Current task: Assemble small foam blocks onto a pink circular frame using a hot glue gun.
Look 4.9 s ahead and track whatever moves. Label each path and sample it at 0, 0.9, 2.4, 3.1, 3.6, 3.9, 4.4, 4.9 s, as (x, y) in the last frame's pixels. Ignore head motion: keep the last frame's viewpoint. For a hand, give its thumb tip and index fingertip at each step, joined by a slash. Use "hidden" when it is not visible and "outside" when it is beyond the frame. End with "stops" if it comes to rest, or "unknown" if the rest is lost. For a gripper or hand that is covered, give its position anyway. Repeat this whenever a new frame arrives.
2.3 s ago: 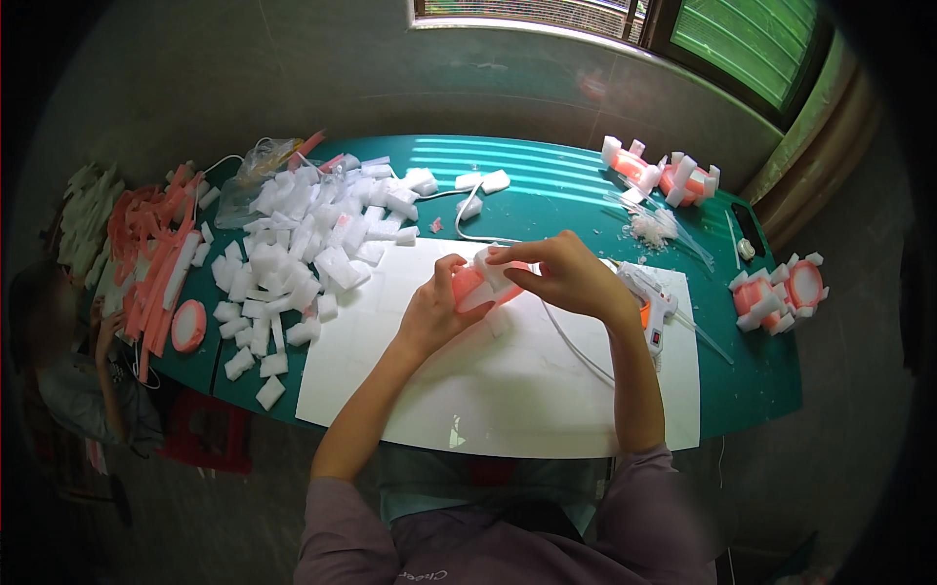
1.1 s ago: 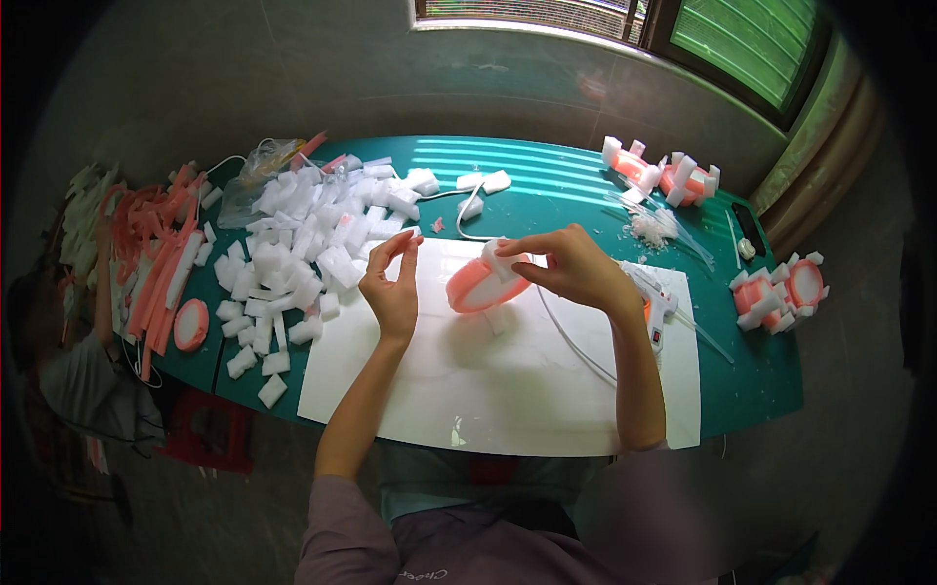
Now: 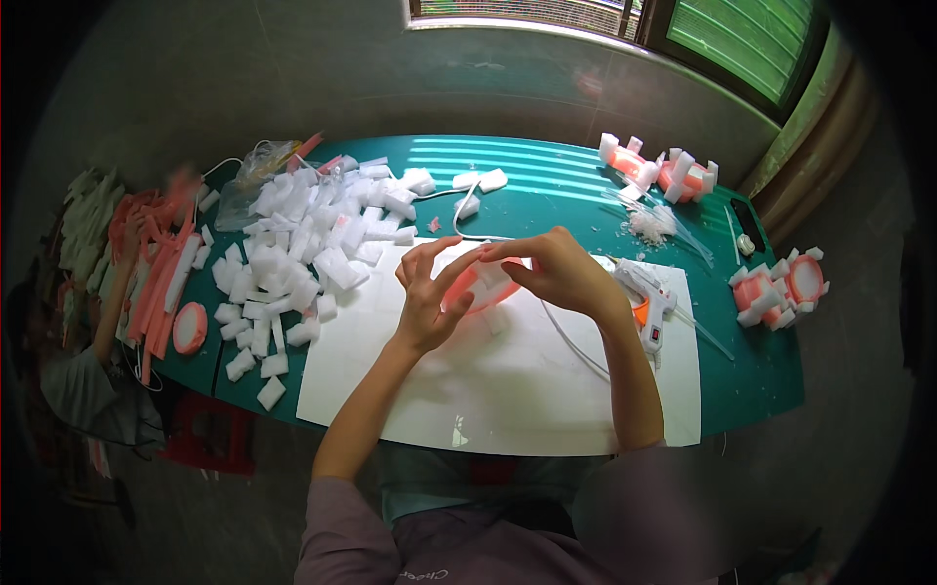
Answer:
pink circular frame with foam blocks: (482, 282) (480, 284) (491, 280) (506, 283) (515, 278) (515, 278) (507, 279) (487, 278)
left hand: (475, 291)/(477, 254) (468, 280)/(473, 252) (480, 286)/(473, 251) (474, 270)/(476, 253) (471, 250)/(482, 248) stops
right hand: (511, 266)/(486, 259) (505, 264)/(491, 257) (501, 261)/(491, 251) (505, 261)/(494, 258) (507, 256)/(500, 251) (506, 257)/(500, 251) (514, 258)/(504, 253) (521, 244)/(509, 229)

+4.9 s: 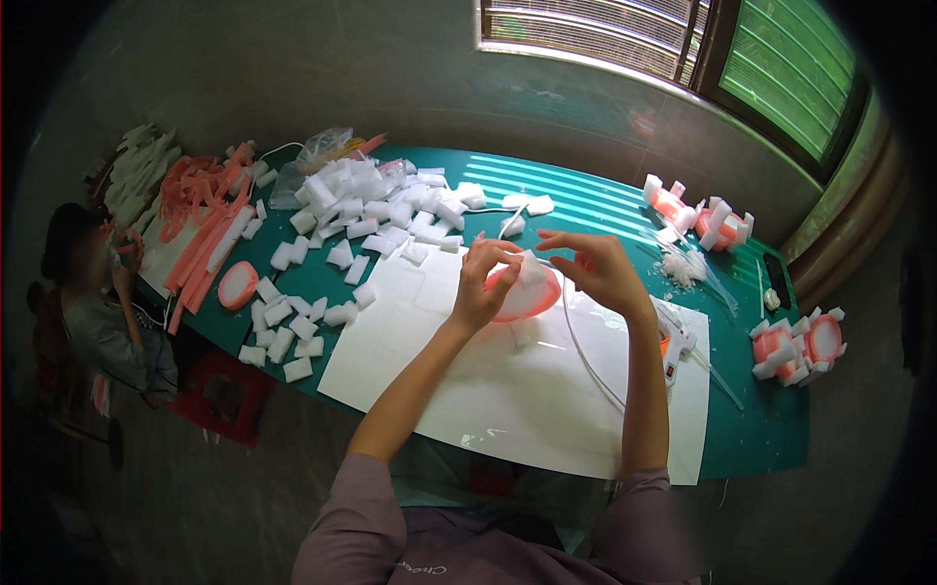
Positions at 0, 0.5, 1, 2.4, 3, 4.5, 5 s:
pink circular frame with foam blocks: (521, 290) (508, 293) (742, 371) (769, 432) stops
pile of white foam blocks: (351, 222) (351, 222) (351, 222) (351, 222) (359, 226) (369, 239) (369, 239)
left hand: (515, 266)/(514, 267) (468, 255)/(500, 253) (439, 244)/(480, 238) (288, 311)/(259, 311) (314, 264)/(302, 256) (270, 221)/(255, 208) (271, 218)/(267, 204)
right hand: (556, 266)/(548, 250) (536, 296)/(537, 275) (752, 394)/(749, 390) (670, 411)/(672, 398) (667, 410)/(670, 399) (671, 424)/(674, 418) (672, 423)/(676, 418)

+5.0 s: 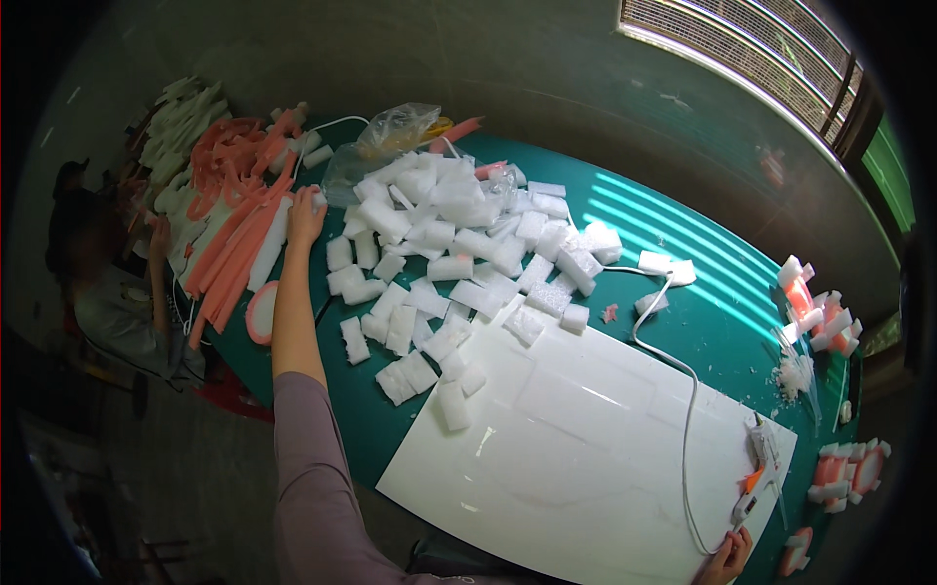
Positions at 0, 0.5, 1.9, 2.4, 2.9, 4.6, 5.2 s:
pile of white foam blocks: (447, 256) (443, 263) (438, 281) (443, 278) (449, 288) (391, 303) (452, 283)
left hand: (323, 207)/(317, 188) (366, 229)/(383, 206) (412, 226)/(407, 228) (471, 236)/(460, 217) (570, 219)/(553, 178) (537, 214)/(527, 175) (519, 188)/(524, 171)
right hand: (730, 539)/(735, 533) (729, 538)/(733, 532) (725, 541)/(723, 536) (720, 542)/(718, 536) (723, 536)/(721, 532) (720, 531)/(728, 521) (721, 546)/(718, 541)

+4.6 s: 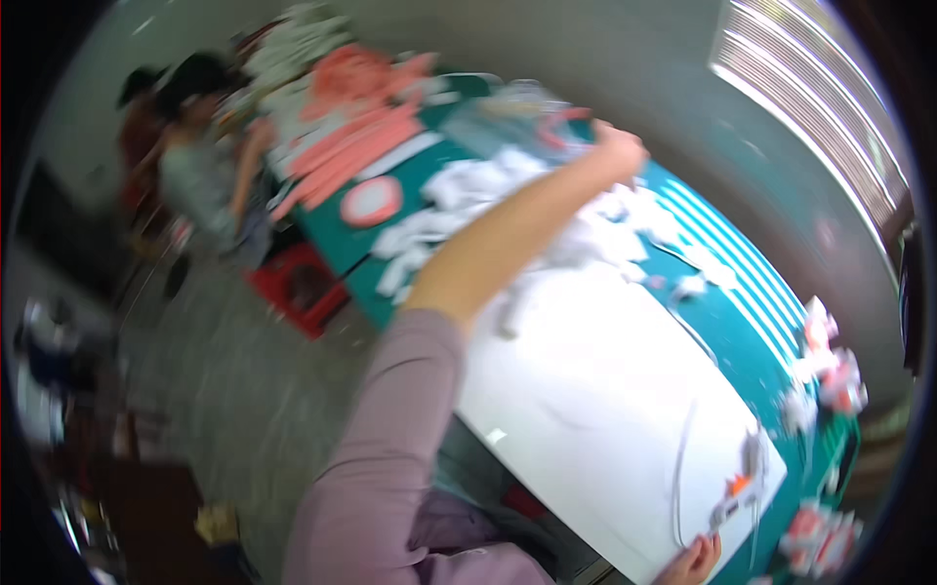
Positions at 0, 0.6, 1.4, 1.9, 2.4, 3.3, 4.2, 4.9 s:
plain pink circular frame: (370, 202) (370, 202) (370, 202) (370, 202) (370, 202) (370, 202) (370, 202) (396, 173)
pile of white foam blocks: (512, 227) (569, 227) (569, 227) (569, 227) (569, 227) (569, 227) (543, 225) (550, 221)
left hand: (645, 202)/(645, 172) (632, 184)/(639, 173) (630, 180)/(639, 174) (629, 203)/(623, 182) (670, 247)/(671, 220) (641, 181)/(649, 162) (510, 292)/(501, 233) (392, 172)/(354, 163)
right hand: (702, 543)/(711, 539) (698, 560)/(696, 555) (696, 559)/(696, 554) (697, 558)/(698, 553) (694, 555)/(695, 551) (706, 554)/(707, 546) (679, 556)/(684, 549) (713, 572)/(721, 565)

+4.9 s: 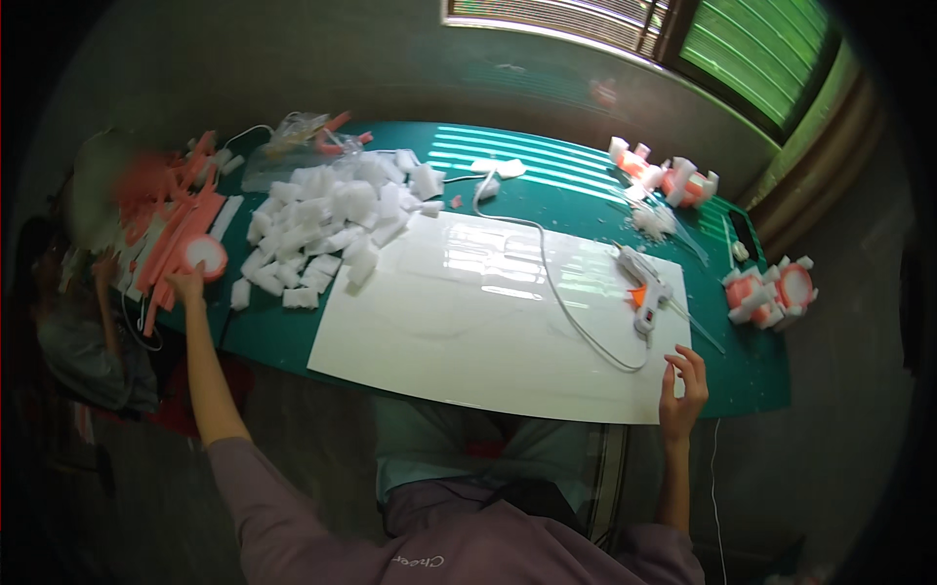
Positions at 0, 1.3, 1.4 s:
plain pink circular frame: (202, 259) (496, 238) (497, 238)
hot glue gun: (647, 287) (634, 228) (635, 229)
left hand: (199, 261)/(169, 271) (495, 258)/(486, 234) (495, 256)/(486, 235)
right hand: (672, 366)/(672, 356) (616, 259)/(602, 253) (616, 260)/(603, 251)

